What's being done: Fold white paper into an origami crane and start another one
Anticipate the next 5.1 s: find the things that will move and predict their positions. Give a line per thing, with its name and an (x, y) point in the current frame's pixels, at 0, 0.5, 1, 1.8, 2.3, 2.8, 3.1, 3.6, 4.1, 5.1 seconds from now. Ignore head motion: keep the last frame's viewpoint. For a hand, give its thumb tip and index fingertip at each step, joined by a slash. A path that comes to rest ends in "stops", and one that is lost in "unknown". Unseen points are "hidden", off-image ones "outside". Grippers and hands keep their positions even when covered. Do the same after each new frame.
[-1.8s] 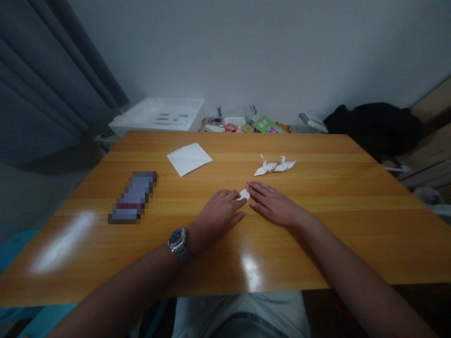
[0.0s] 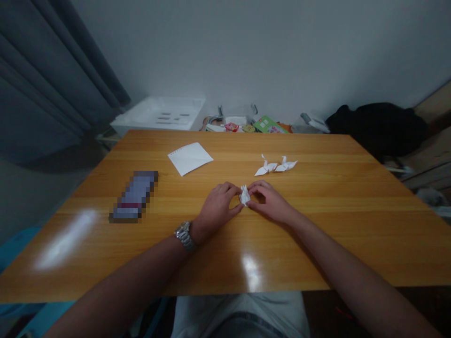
left hand: (242, 205)/(242, 195) (244, 203)/(243, 197) (242, 202)/(240, 201) (243, 203)/(240, 203) (242, 203)/(241, 203) (244, 208)/(244, 204) (243, 209)/(242, 205) (239, 207)/(242, 199) stops
right hand: (248, 202)/(248, 197) (248, 201)/(248, 198) (248, 203)/(247, 200) (247, 204)/(245, 200) (248, 204)/(248, 207) (249, 208)/(243, 207) (249, 209)/(245, 209) (249, 204)/(243, 203) stops

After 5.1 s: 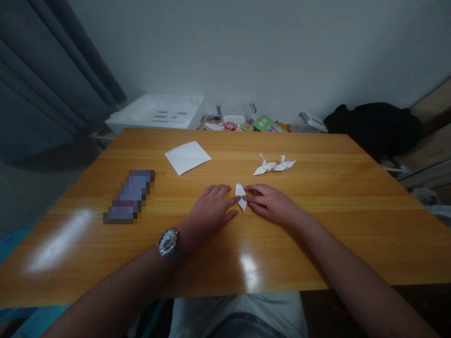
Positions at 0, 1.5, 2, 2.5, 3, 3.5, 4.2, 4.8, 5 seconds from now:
left hand: (238, 211)/(240, 197) (236, 210)/(239, 199) (239, 207)/(239, 198) (234, 195)/(238, 193) (237, 195)/(234, 191) (237, 199)/(236, 191) stops
right hand: (251, 204)/(241, 200) (248, 201)/(244, 200) (248, 201)/(244, 203) (250, 192)/(252, 186) (244, 196)/(248, 188) (245, 197)/(244, 194) (243, 200)/(243, 195) stops

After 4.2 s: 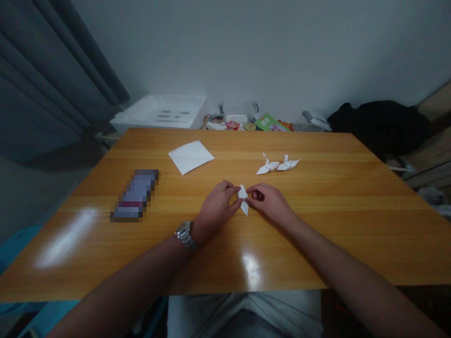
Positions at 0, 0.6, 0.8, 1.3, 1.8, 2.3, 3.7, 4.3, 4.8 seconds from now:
left hand: (242, 199)/(242, 188) (242, 199)/(244, 189) (241, 199)/(243, 189) (241, 200)/(241, 184) (241, 201)/(241, 191) (240, 200)/(239, 199) (241, 202)/(239, 202) (241, 207)/(238, 205) (237, 211)/(238, 207)
right hand: (246, 199)/(246, 194) (245, 199)/(246, 193) (245, 199)/(246, 194) (245, 200)/(247, 193) (245, 202)/(247, 198) (247, 199)/(249, 200) (247, 204)/(244, 202) (248, 206)/(246, 207) (253, 209)/(245, 205)

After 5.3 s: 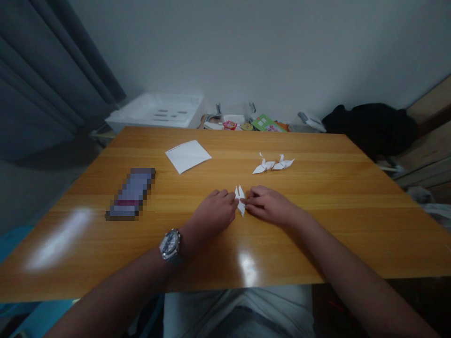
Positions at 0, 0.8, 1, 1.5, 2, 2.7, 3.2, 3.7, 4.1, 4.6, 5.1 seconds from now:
partly folded white paper crane: (240, 200) (242, 202) (243, 201) (245, 199) (245, 193) (247, 190) (249, 194) (249, 195) (251, 195) (251, 196) (251, 192)
left hand: (234, 209)/(234, 206) (238, 200)/(238, 192) (238, 198)/(238, 195) (240, 194)/(237, 193) (238, 192)/(238, 192) (240, 194)/(240, 190) (241, 197)/(243, 192) (241, 199)/(240, 193) (241, 199)/(240, 196) (241, 200)/(241, 199) (242, 196)/(235, 188)
right hand: (247, 207)/(246, 208) (243, 204)/(245, 193) (243, 203)/(245, 194) (244, 195)/(246, 194) (247, 198)/(246, 194) (248, 198)/(247, 191) (249, 197)/(245, 191) (249, 198)/(248, 195) (249, 199)/(246, 200) (247, 196)/(246, 204) (246, 195)/(248, 198)

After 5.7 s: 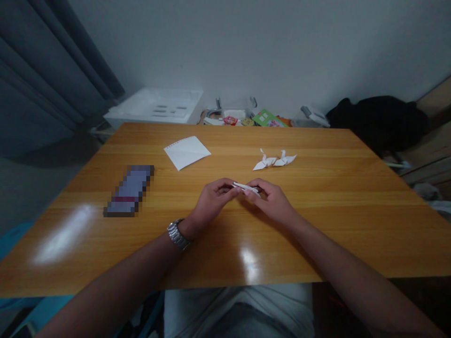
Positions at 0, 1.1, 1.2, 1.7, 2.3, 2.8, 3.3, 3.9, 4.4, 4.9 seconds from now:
left hand: (242, 191)/(238, 189) (242, 191)/(240, 192) (241, 191)/(239, 192) (240, 190)/(237, 192) (240, 188)/(240, 193) (231, 177)/(234, 186) (237, 184)/(235, 189) (240, 188)/(238, 191) (234, 182)/(236, 187) (239, 190)/(236, 186)
right hand: (245, 193)/(244, 192) (243, 193)/(245, 197) (244, 192)/(246, 196) (244, 193)/(242, 194) (243, 194)/(244, 197) (244, 193)/(246, 197) (241, 197)/(243, 198) stops

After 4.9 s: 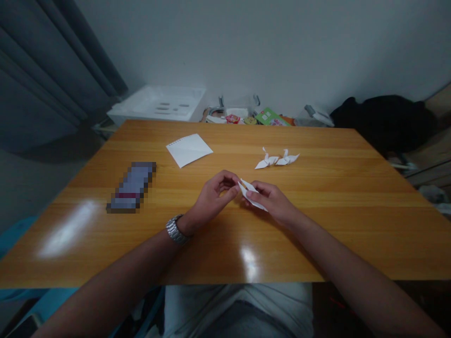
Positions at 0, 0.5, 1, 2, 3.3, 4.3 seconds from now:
left hand: (241, 188)/(238, 185) (242, 188)/(240, 186) (241, 193)/(237, 188) (242, 191)/(240, 192) (244, 192)/(238, 192) (247, 192)/(243, 193)
right hand: (244, 193)/(244, 198) (248, 193)/(243, 196) (243, 195)/(244, 200) (244, 191)/(243, 193) (246, 190)/(246, 188) (247, 188)/(248, 192)

